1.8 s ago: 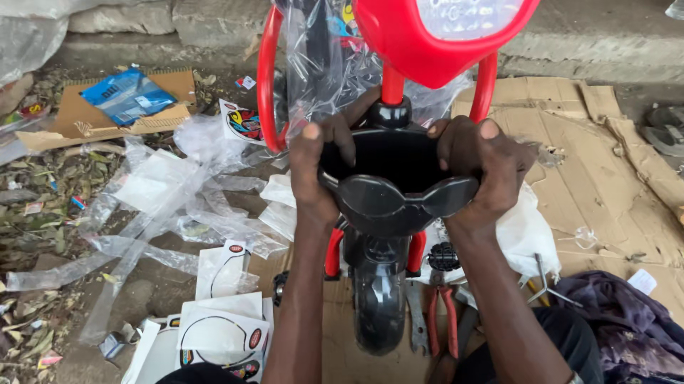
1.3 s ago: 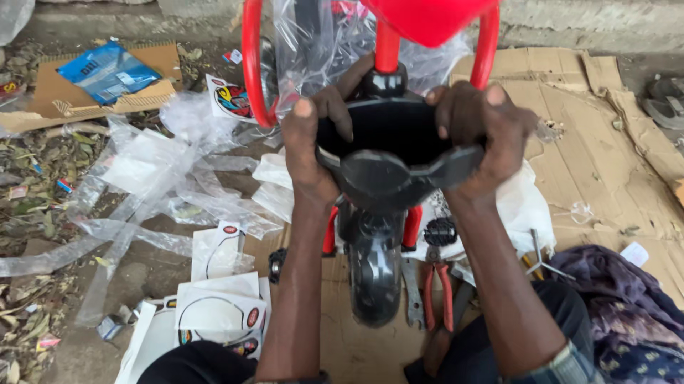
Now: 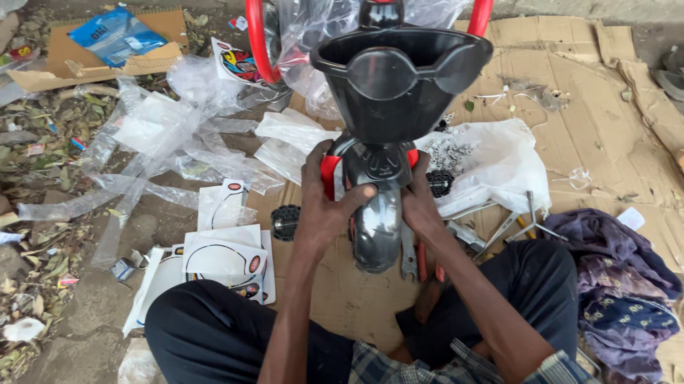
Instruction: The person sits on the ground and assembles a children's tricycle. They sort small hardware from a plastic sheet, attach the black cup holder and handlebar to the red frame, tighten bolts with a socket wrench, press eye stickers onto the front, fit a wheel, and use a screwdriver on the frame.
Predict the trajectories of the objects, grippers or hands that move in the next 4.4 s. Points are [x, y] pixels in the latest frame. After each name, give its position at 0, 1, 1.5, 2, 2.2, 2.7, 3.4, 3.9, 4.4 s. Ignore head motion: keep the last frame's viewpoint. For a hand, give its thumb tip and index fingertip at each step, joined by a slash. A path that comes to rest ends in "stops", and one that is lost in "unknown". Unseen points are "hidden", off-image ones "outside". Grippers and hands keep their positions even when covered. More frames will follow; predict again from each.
red and black tricycle: [383, 105] [339, 111] [324, 107] [328, 102] [330, 106] [349, 104] [372, 98] stops
sheet of blue eye stickers: hidden hidden hidden hidden hidden [419, 126] [417, 230] [404, 223] [427, 228]
left hand: [372, 192]/[325, 145] [368, 210]/[315, 162] [362, 207]/[339, 182] [364, 203]/[341, 175] [366, 203]/[346, 180] [368, 193]/[312, 147] [422, 218]/[389, 177] [369, 198]/[364, 207] [384, 209]/[389, 199]
right hand: [397, 178]/[408, 154] [401, 139]/[398, 127] [375, 135]/[379, 127] [383, 146]/[388, 142] [385, 148]/[390, 146] [434, 108]/[436, 115] [447, 231]/[443, 226] [456, 215]/[450, 208] [464, 210]/[460, 199]

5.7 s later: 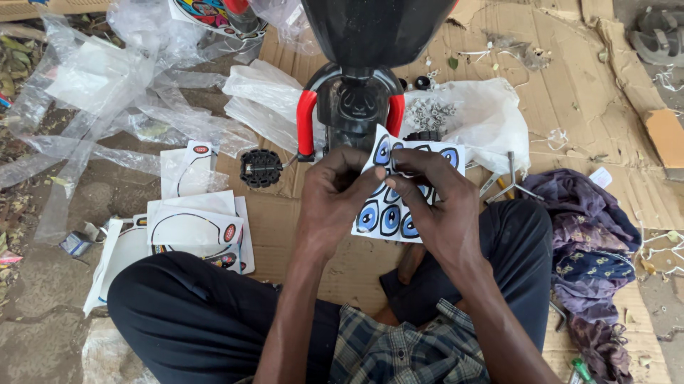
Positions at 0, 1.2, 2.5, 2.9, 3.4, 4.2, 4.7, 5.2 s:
red and black tricycle: [358, 48] [358, 48] [358, 48] [358, 48] [358, 48] [358, 48] [358, 48] [362, 26]
sheet of blue eye stickers: [406, 190] [407, 196] [402, 223] [400, 220] [404, 218] [402, 240] [380, 251] [380, 251]
blue eye sticker: hidden hidden hidden [411, 183] [414, 181] [481, 132] [471, 17] outside
left hand: [380, 172]/[380, 170] [383, 183]/[382, 173] [390, 186]/[393, 179] [375, 177]/[376, 172] [376, 178]/[378, 171] [387, 187]/[385, 177] [368, 68]/[368, 26] outside
right hand: [390, 181]/[397, 155] [393, 184]/[393, 168] [405, 188]/[404, 175] [428, 174]/[420, 167] [413, 185]/[418, 168] [503, 143]/[502, 133] [501, 40]/[510, 18] outside

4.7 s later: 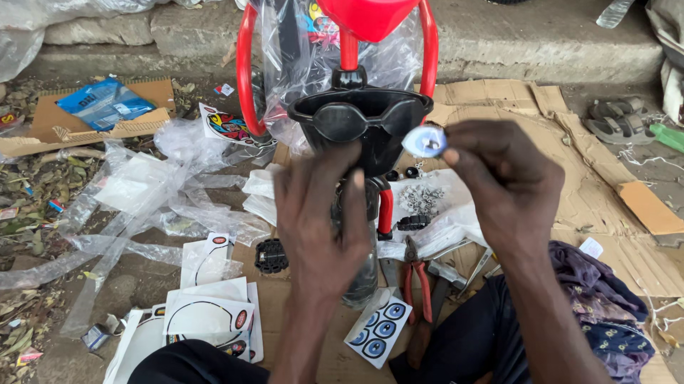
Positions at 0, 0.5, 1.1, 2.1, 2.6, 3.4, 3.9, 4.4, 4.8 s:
red and black tricycle: [353, 141] [353, 141] [354, 143] [355, 140] [355, 141] [355, 141] [354, 146] [353, 152] [352, 156]
sheet of blue eye stickers: [378, 329] [378, 329] [378, 329] [378, 329] [378, 329] [378, 329] [378, 329] [377, 328] [412, 301]
blue eye sticker: [425, 141] [408, 117] [407, 123] [405, 123] [403, 119] [400, 118] hidden hidden hidden
left hand: [355, 179]/[353, 153] [367, 118]/[377, 115] [377, 137]/[382, 115] [387, 132]/[382, 120] [371, 131]/[379, 118] [363, 117]/[369, 105] unknown
right hand: [449, 154]/[452, 140] [434, 122]/[432, 114] [432, 122]/[428, 114] [422, 121]/[422, 104] [407, 113]/[411, 108] [419, 109]/[414, 106] [419, 189]/[427, 167] [404, 294]/[400, 283] [440, 251]/[433, 247]

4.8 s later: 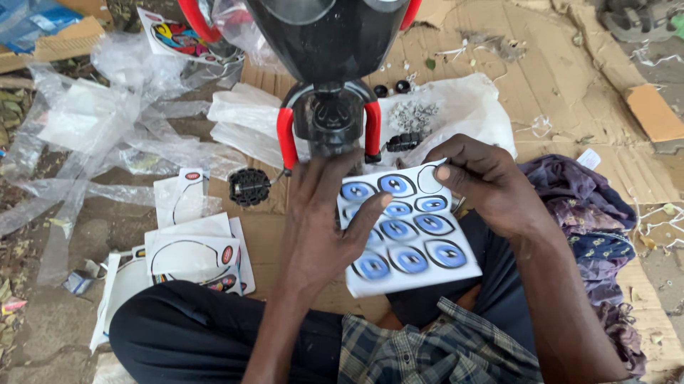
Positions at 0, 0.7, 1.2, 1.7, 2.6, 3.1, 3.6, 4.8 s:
sheet of blue eye stickers: [404, 229] [384, 200] [383, 215] [377, 222] [377, 228] [382, 223] [373, 229] [385, 231]
left hand: [385, 194]/[360, 153] [361, 188]/[353, 183] [375, 195]/[359, 175] [371, 198]/[361, 177] [372, 199]/[360, 178] [364, 195]/[353, 174] [371, 198]/[362, 178] [369, 199]/[359, 182]
right hand: [435, 173]/[427, 168] [398, 206]/[393, 175] [384, 204]/[384, 179] [383, 204]/[385, 186] [387, 200]/[386, 191] [394, 192]/[389, 185] [392, 197]/[387, 194] [384, 206]/[384, 195]

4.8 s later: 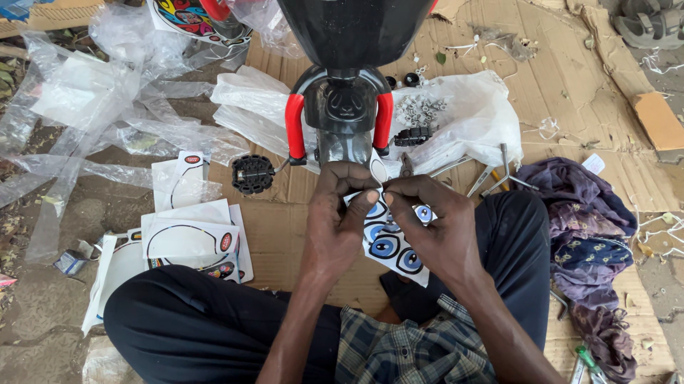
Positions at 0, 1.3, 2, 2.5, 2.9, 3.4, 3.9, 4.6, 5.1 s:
sheet of blue eye stickers: [391, 226] [373, 230] [382, 233] [385, 225] [422, 172] [406, 174] [401, 166] [380, 152] [384, 150]
blue eye sticker: hidden hidden hidden hidden [401, 194] [380, 204] [379, 204] [385, 199] [404, 193]
left hand: [377, 192]/[367, 175] [372, 203]/[367, 166] [368, 203]/[363, 172] [370, 207]/[376, 160] [388, 209]/[387, 185] [365, 186]/[370, 190] [373, 186]/[375, 178] [352, 177]/[355, 164] [363, 180]/[358, 167]
right hand: [392, 201]/[392, 190] [399, 195]/[401, 187] [400, 195]/[399, 189] [409, 191]/[406, 184] [411, 189]/[421, 172] [394, 198]/[406, 168] [389, 198]/[403, 167] [399, 193]/[410, 171] [420, 186]/[421, 168]

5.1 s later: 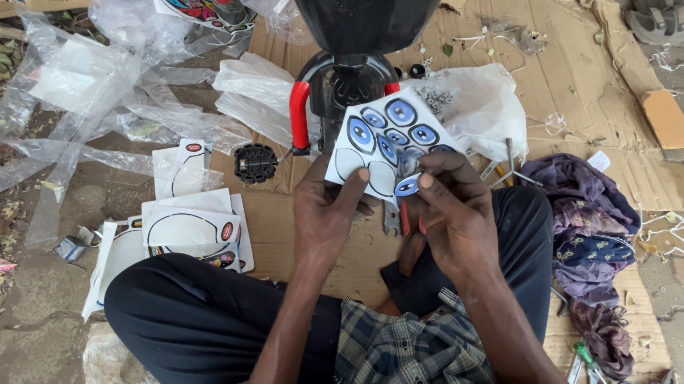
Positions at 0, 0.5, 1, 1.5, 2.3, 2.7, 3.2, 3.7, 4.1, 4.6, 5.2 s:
red and black tricycle: [348, 45] [348, 45] [348, 45] [348, 45] [348, 45] [348, 45] [351, 13] [349, 17] [353, 20] [356, 13] [360, 10]
sheet of blue eye stickers: [389, 141] [401, 211] [401, 213] [409, 222] [376, 248] stops
blue eye sticker: [408, 186] [411, 178] [413, 175] [429, 166] [400, 171] [384, 169] outside outside stops
left hand: [368, 172]/[363, 158] [387, 193]/[376, 156] [387, 192]/[390, 176] [385, 187]/[384, 175] [382, 188]/[381, 185] [364, 183]/[361, 175] outside outside outside outside outside
right hand: [425, 178]/[427, 160] [430, 175]/[436, 158] [432, 173]/[440, 159] [449, 165]/[456, 152] [427, 174]/[423, 150] [406, 169]/[400, 159] [410, 8]/outside outside outside [420, 17]/[423, 21] [399, 91]/[395, 92]

